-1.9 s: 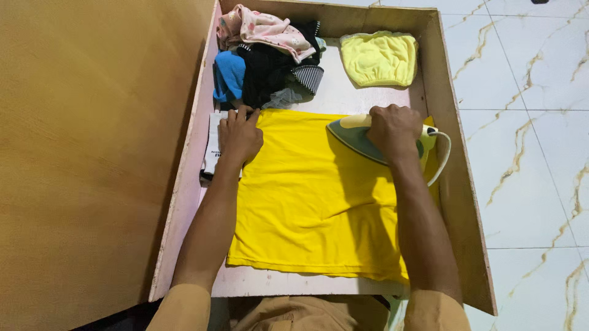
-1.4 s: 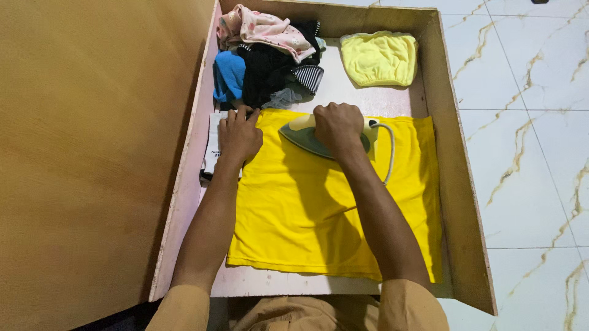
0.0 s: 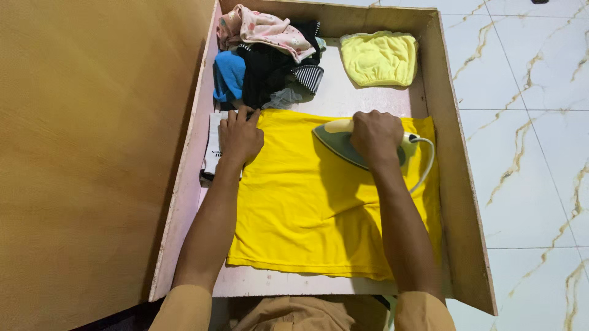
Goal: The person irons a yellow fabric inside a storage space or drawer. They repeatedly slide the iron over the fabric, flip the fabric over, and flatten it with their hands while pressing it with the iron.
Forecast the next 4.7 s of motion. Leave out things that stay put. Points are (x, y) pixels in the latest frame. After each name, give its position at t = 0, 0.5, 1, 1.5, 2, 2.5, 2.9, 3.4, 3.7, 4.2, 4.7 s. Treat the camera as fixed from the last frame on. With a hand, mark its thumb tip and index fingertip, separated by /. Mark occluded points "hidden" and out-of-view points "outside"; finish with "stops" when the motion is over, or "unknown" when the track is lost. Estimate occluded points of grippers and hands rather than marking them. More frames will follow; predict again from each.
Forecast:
cream and grey-green clothes iron: (363, 143) (332, 141) (349, 143) (347, 144) (336, 145) (352, 149) (321, 150) (335, 154) (325, 161) (308, 162) (350, 164)
right hand: (361, 128)/(360, 128) (327, 126)/(328, 125) (345, 127)/(346, 126) (341, 128)/(343, 125) (330, 126)/(333, 127) (347, 132)/(350, 130) (314, 133)/(317, 132) (329, 138)/(332, 138) (319, 147)/(322, 147) (300, 146)/(304, 146) (347, 151)/(349, 148)

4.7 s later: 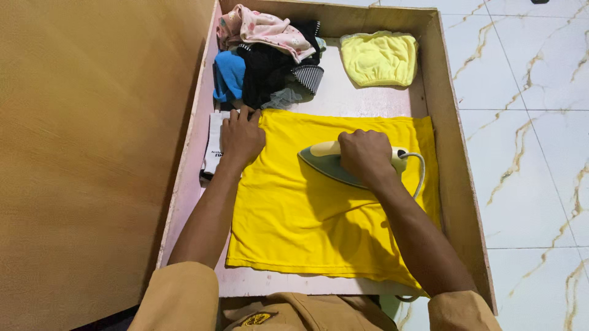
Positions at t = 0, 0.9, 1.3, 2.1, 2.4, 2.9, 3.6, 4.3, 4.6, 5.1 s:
cream and grey-green clothes iron: (350, 164) (343, 162) (324, 183) (345, 168) (372, 157) (383, 165) (376, 163) (351, 161) (357, 159) (343, 162)
left hand: (258, 130)/(258, 112) (266, 120)/(258, 109) (266, 121)/(258, 111) (266, 119)/(259, 111) (265, 120)/(258, 111) (266, 121)/(259, 112) (265, 123)/(260, 114) (261, 127)/(259, 116) stops
right hand: (346, 150)/(349, 148) (336, 151)/(336, 148) (318, 176)/(318, 173) (338, 155)/(340, 152) (367, 140)/(365, 137) (381, 149)/(379, 145) (372, 147)/(373, 144) (345, 148)/(345, 142) (351, 143)/(351, 140) (338, 152)/(337, 145)

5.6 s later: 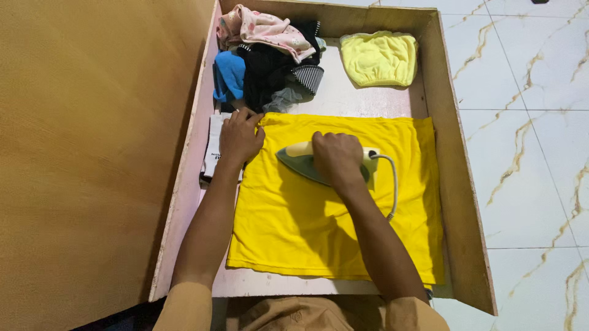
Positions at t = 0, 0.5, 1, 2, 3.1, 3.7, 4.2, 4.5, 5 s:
cream and grey-green clothes iron: (328, 165) (349, 167) (340, 165) (335, 160) (310, 182) (332, 159) (328, 175) (322, 150) (322, 170)
right hand: (321, 149)/(323, 147) (342, 148)/(344, 147) (335, 148)/(337, 147) (327, 144)/(328, 142) (301, 174)/(300, 171) (324, 145)/(326, 143) (321, 161)/(324, 162) (316, 133)/(319, 136) (315, 153)/(319, 156)

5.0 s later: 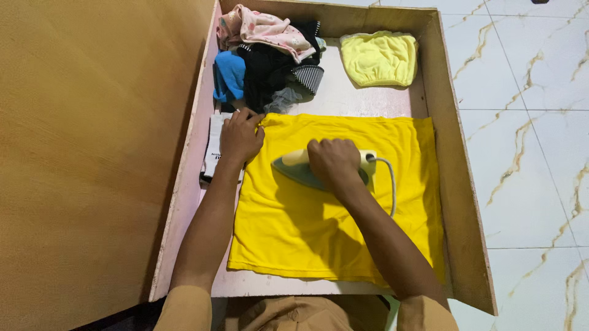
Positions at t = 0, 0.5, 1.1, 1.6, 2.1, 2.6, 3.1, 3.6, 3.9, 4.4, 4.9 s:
cream and grey-green clothes iron: (323, 170) (323, 169) (326, 140) (334, 174) (315, 186) (321, 171) (325, 191) (319, 190) (311, 210) (325, 189) (313, 221)
left hand: (261, 129)/(263, 116) (262, 128)/(263, 115) (274, 134)/(276, 127) (271, 130)/(277, 125) stops
right hand: (316, 153)/(320, 156) (316, 155)/(319, 156) (321, 124)/(323, 127) (327, 166)/(328, 163) (306, 185)/(308, 181) (311, 161)/(315, 158) (317, 194)/(316, 185) (312, 190)/(312, 183) (299, 211)/(302, 206) (317, 191)/(317, 183) (304, 222)/(304, 216)

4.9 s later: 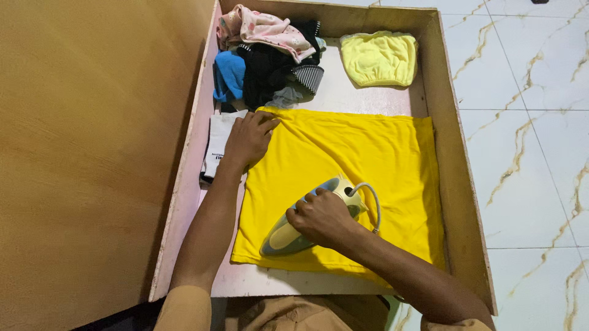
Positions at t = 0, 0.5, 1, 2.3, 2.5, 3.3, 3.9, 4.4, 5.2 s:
cream and grey-green clothes iron: (313, 221) (311, 223) (310, 203) (315, 190) (307, 216) (307, 227) (326, 213) (298, 209) (310, 201)
right hand: (304, 221)/(304, 215) (301, 226)/(302, 220) (299, 203)/(302, 198) (306, 184)/(310, 182) (296, 215)/(299, 211) (298, 227)/(300, 221) (318, 210)/(317, 203) (290, 205)/(292, 202) (301, 195)/(303, 192)

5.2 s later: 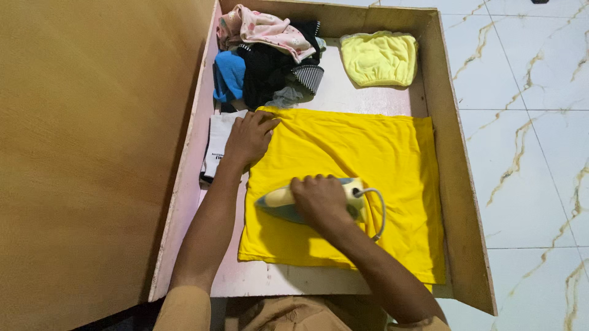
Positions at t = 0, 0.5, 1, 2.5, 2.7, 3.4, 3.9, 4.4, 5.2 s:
cream and grey-green clothes iron: (310, 200) (299, 193) (316, 187) (305, 194) (305, 196) (304, 220) (305, 228) (333, 223) (320, 202)
right hand: (302, 194)/(303, 192) (291, 185)/(293, 185) (308, 176)/(309, 177) (296, 185)/(298, 183) (295, 189)/(297, 187) (296, 216)/(298, 212) (300, 223)/(302, 219) (327, 214)/(328, 212) (311, 190)/(312, 189)

